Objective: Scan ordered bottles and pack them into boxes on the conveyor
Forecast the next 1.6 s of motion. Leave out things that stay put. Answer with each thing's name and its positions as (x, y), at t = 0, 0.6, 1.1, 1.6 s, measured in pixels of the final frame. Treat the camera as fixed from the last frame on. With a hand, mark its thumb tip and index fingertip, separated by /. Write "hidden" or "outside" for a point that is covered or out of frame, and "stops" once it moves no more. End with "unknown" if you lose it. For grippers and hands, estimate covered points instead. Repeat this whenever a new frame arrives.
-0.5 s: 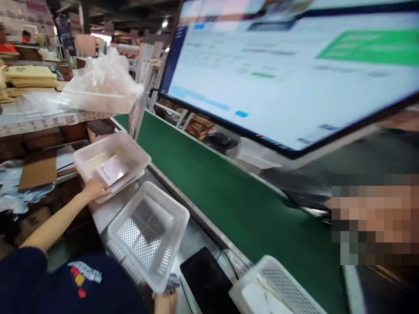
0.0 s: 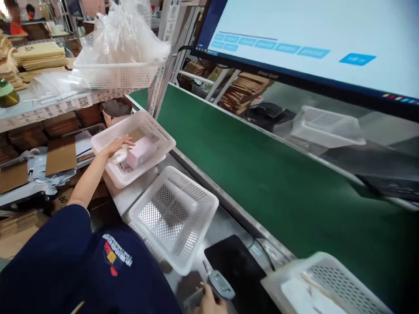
pink product box: (142, 151) (142, 151) (142, 151) (159, 135)
gray handheld barcode scanner: hidden (184, 249) (173, 237) (189, 235)
small white order slip: (120, 156) (129, 143) (171, 202) hidden
left hand: (128, 135)/(130, 142) (126, 148)/(127, 142) (169, 186)/(173, 172) (158, 143)/(157, 125)

